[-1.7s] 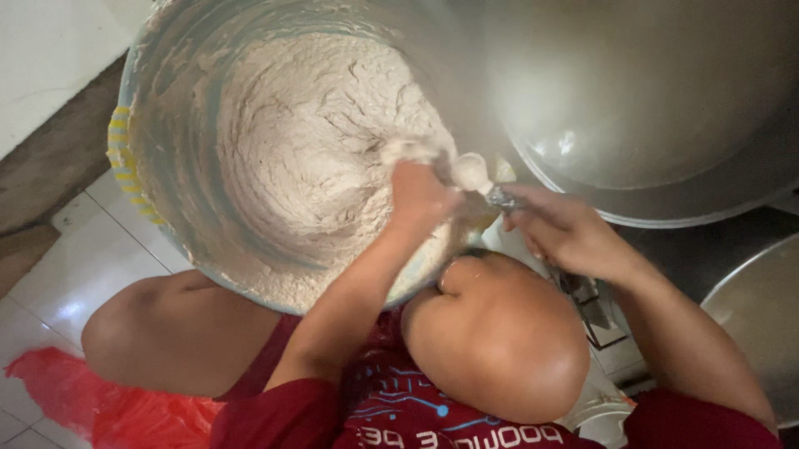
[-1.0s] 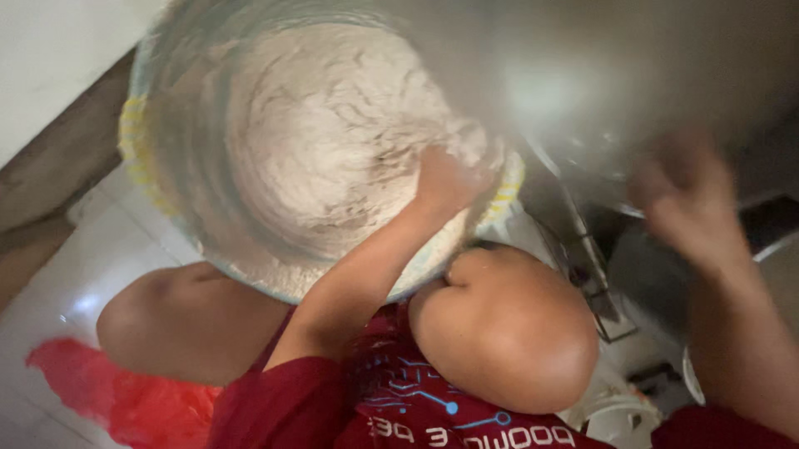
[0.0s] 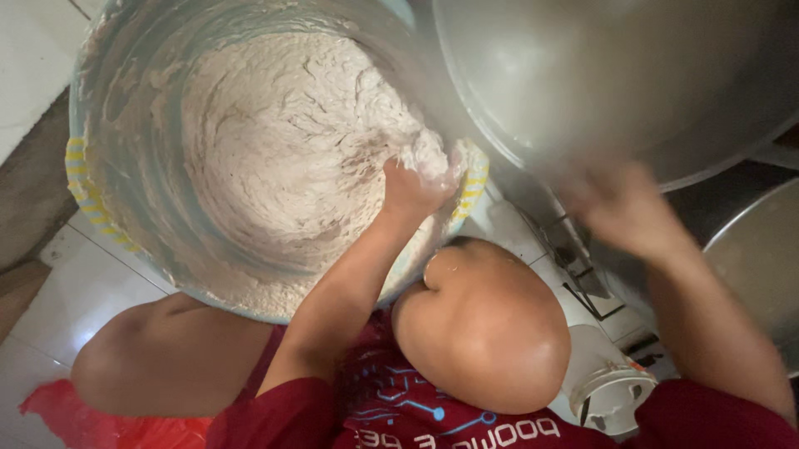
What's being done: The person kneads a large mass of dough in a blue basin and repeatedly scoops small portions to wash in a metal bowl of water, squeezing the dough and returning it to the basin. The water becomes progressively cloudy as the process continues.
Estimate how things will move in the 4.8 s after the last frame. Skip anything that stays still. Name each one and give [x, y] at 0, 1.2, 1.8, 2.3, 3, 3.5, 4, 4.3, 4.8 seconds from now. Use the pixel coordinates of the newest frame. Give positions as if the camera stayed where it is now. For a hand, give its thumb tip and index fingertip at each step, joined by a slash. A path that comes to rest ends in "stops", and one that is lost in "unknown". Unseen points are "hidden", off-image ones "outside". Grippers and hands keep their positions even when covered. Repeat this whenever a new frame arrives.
metal spoon: hidden [476, 182] hidden hidden [501, 159] [496, 162] [492, 160] [489, 158] [485, 156]
large mass of pale dough: [300, 142] [303, 143] [305, 145] [307, 127] [301, 133] [312, 136] [302, 135] [303, 138] [302, 131]
left hand: [455, 158]/[450, 153] [463, 183]/[458, 169] [281, 224]/[273, 231] [434, 159]/[429, 152] [445, 160]/[425, 170] [461, 160]/[453, 159] [450, 157]/[424, 164] [452, 165]/[448, 156] [430, 143]/[407, 138]
right hand: [565, 179]/[557, 158] [501, 208]/[485, 174] [583, 115]/[587, 107] [593, 120]/[596, 106] [531, 202]/[523, 192] [526, 199]/[516, 165] [560, 191]/[555, 176] [576, 187]/[574, 159] [516, 187]/[497, 164]

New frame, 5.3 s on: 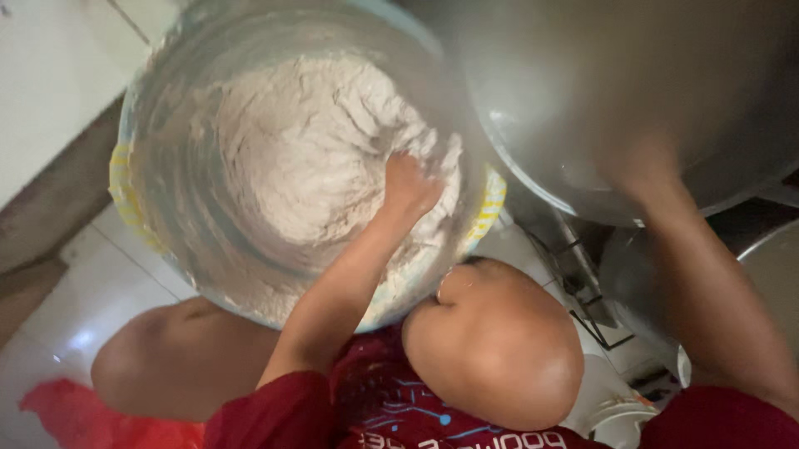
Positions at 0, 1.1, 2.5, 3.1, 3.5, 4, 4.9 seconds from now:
metal spoon: hidden [507, 149] hidden [485, 175] hidden hidden hidden
left hand: [445, 170]/[445, 153] [464, 157]/[457, 154] [457, 167]/[441, 195] [470, 180]/[458, 167] [394, 93]/[369, 123] [460, 161]/[460, 153] [469, 164]/[461, 154]
right hand: [594, 119]/[594, 119] [553, 186]/[537, 158] [546, 167]/[538, 154] [517, 210]/[507, 174] [559, 148]/[547, 125] [582, 157]/[581, 143] [574, 182]/[569, 175]

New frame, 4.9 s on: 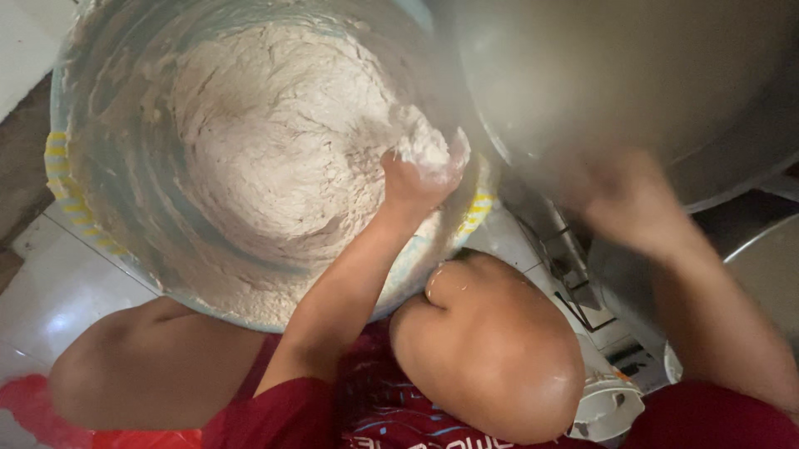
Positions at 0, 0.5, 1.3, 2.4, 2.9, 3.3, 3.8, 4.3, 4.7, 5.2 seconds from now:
metal spoon: hidden [506, 138] [499, 161] hidden hidden [483, 191] [497, 184] [510, 178] [517, 172] [525, 164]
large mass of pale dough: [287, 135] [283, 135] [287, 135] [311, 143] [298, 136] [295, 137] [291, 140] [288, 137] [294, 138] [308, 141]
left hand: [458, 147]/[450, 136] [444, 146]/[430, 157] [461, 158]/[442, 159] [361, 76]/[324, 115] [459, 177]/[465, 157] [464, 175]/[442, 149] [461, 170]/[457, 166] [453, 160]/[433, 168] [460, 170]/[460, 163] [351, 137]/[340, 129]
right hand: [569, 168]/[564, 160] [543, 159]/[535, 153] [537, 198]/[522, 177] [595, 149]/[590, 142] [607, 170]/[603, 163] [515, 223]/[497, 196] [589, 188]/[586, 173] [544, 215]/[530, 185] [577, 193]/[575, 167] [552, 207]/[543, 176]

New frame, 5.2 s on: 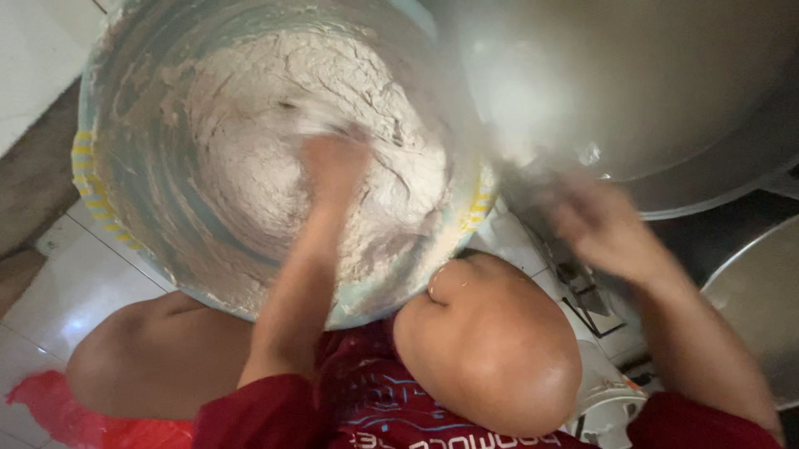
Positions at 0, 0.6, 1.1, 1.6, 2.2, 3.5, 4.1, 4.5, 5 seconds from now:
metal spoon: [529, 167] [631, 91] hidden hidden [494, 192] hidden [514, 174] [505, 185] [491, 201]
large mass of pale dough: [317, 145] [319, 151] [333, 153] [321, 141] [316, 145] stops
left hand: [359, 141]/[349, 134] [440, 161]/[405, 146] [282, 240]/[262, 231] [445, 181]/[448, 161] [451, 175]/[443, 171] [463, 170]/[458, 170] [435, 144]/[395, 147] [454, 176]/[443, 164] [471, 187]/[463, 177]
right hand: [556, 209]/[547, 179] [629, 127]/[636, 108] [607, 139]/[616, 129] [594, 161]/[604, 159] [529, 224]/[516, 190] [602, 198]/[597, 182] [551, 217]/[535, 202] [626, 150]/[638, 146] [514, 228]/[503, 188]

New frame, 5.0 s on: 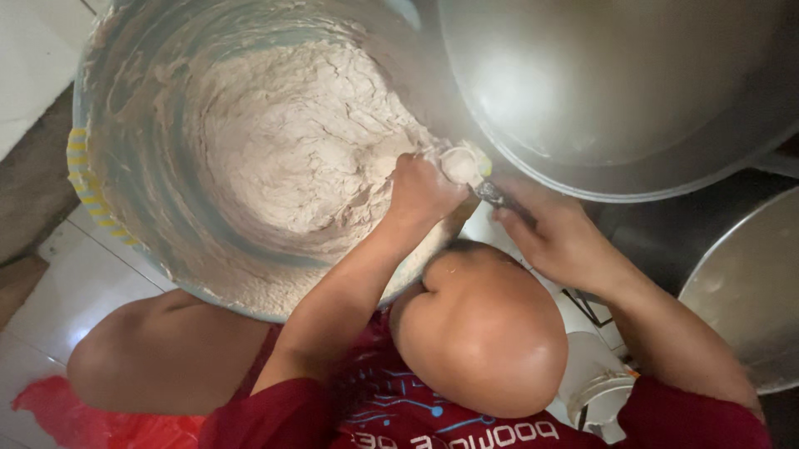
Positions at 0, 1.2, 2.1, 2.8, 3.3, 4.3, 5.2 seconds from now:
large mass of pale dough: [306, 142] [317, 144] [304, 138] [322, 144] [310, 132] [311, 139] [310, 142]
left hand: [462, 176]/[453, 166] [399, 98]/[392, 105] [460, 178]/[450, 165] [304, 228]/[283, 239] [441, 167]/[435, 157] [451, 162]/[441, 172] [454, 174]/[450, 167]
right hand: [502, 209]/[490, 170] [553, 185]/[549, 161] [496, 210]/[487, 172] [589, 150]/[601, 140] [584, 158]/[594, 141] [569, 189]/[571, 180] [559, 197]/[560, 183]

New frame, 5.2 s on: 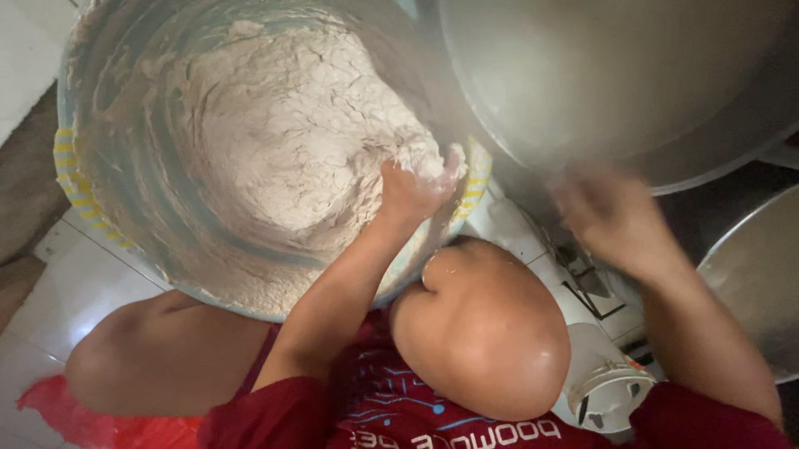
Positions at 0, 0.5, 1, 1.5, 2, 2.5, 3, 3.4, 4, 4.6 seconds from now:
metal spoon: hidden [486, 170] [477, 166] [468, 162] [470, 154] [472, 145] [469, 150] [466, 155] hidden hidden
large mass of pale dough: [306, 137] [301, 131] [296, 131] [294, 128] [305, 126] [298, 129] [300, 128] [295, 128] [322, 137] [313, 119]
left hand: [454, 167]/[449, 160] [439, 137]/[412, 130] [449, 151]/[440, 156] [444, 162]/[420, 143] [432, 149]/[420, 122] [456, 147]/[437, 129] [447, 130]/[427, 139] [454, 149]/[448, 134] [246, 170]/[231, 168] [427, 162]/[418, 153]
right hand: [561, 190]/[562, 176] [516, 200]/[496, 172] [590, 169]/[592, 145] [503, 197]/[483, 167] [571, 66]/[572, 49] [501, 183]/[493, 148] [545, 144]/[557, 132] [497, 188]/[485, 148] [531, 74]/[531, 52] [580, 34]/[585, 22]

